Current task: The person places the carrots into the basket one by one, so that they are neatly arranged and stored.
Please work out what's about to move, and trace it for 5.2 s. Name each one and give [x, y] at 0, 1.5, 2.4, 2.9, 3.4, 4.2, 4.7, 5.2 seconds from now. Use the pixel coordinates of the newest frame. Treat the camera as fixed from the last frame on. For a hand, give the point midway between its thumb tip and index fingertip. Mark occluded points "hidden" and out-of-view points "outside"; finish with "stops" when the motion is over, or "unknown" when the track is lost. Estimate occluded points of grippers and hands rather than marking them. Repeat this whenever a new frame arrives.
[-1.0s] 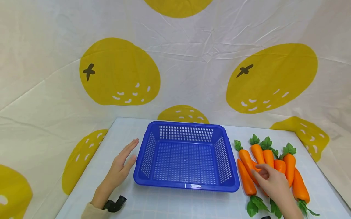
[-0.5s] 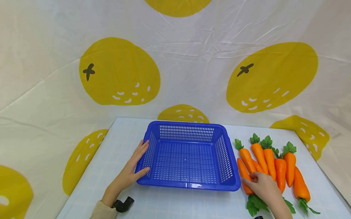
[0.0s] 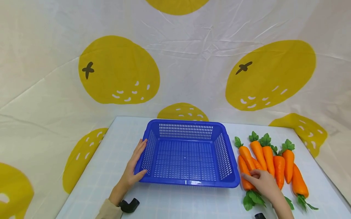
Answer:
orange toy carrot with green leaves: [245, 173] [245, 137] [201, 120] [173, 126] [162, 140] [161, 152] stops
right hand: [247, 176] [248, 136] [202, 120] [172, 127] [161, 141] [159, 152] [160, 151] [160, 138]

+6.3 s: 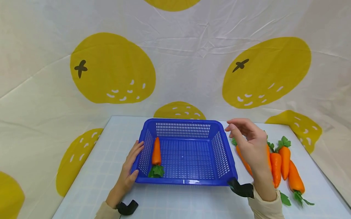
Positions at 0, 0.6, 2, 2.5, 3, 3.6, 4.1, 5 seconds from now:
orange toy carrot with green leaves: [243, 159] [243, 159] [246, 159] [247, 153] [248, 148] [245, 141] [235, 129] [192, 120]
right hand: [230, 125] [250, 129] [242, 148] [247, 139] [253, 134] [251, 126] [238, 114] [193, 105]

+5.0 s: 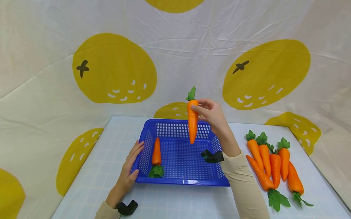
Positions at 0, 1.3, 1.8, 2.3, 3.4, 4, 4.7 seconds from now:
orange toy carrot with green leaves: [192, 120] [166, 151] [165, 157] stops
right hand: [193, 105] [165, 140] [165, 146] [164, 147] [170, 130] [195, 123] [251, 131]

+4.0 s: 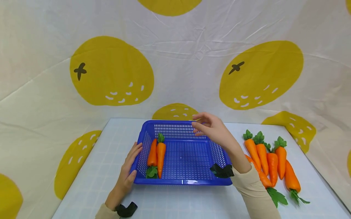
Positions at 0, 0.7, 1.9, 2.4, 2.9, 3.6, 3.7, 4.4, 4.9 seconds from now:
orange toy carrot with green leaves: [261, 174] [261, 174] [258, 173] [257, 172] [257, 163] [251, 147] [249, 145] [230, 129] [209, 126]
right hand: [193, 123] [247, 130] [257, 174] [256, 171] [258, 163] [252, 147] [250, 145] [231, 128] [209, 126]

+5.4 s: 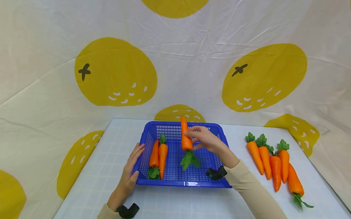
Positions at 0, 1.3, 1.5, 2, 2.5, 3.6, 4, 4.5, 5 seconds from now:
orange toy carrot with green leaves: [185, 135] [177, 155] [176, 155] [172, 156] stops
right hand: [185, 135] [176, 154] [174, 155] [169, 154] [169, 152] [193, 132] [217, 128] [242, 132] [253, 142]

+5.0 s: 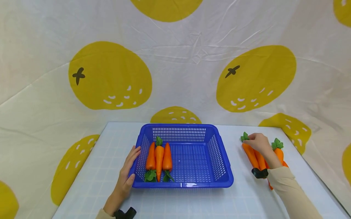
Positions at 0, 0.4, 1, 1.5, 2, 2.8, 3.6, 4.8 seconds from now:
orange toy carrot with green leaves: [251, 156] [251, 156] [249, 153] [245, 145] [234, 137] [204, 135] [184, 141] [177, 159]
left hand: [136, 163] [136, 163] [136, 163] [136, 162] [136, 164] [137, 169] [140, 171] [140, 170]
right hand: [248, 141] [249, 145] [247, 143] [243, 133] [232, 122] [201, 120] [181, 128] [174, 148]

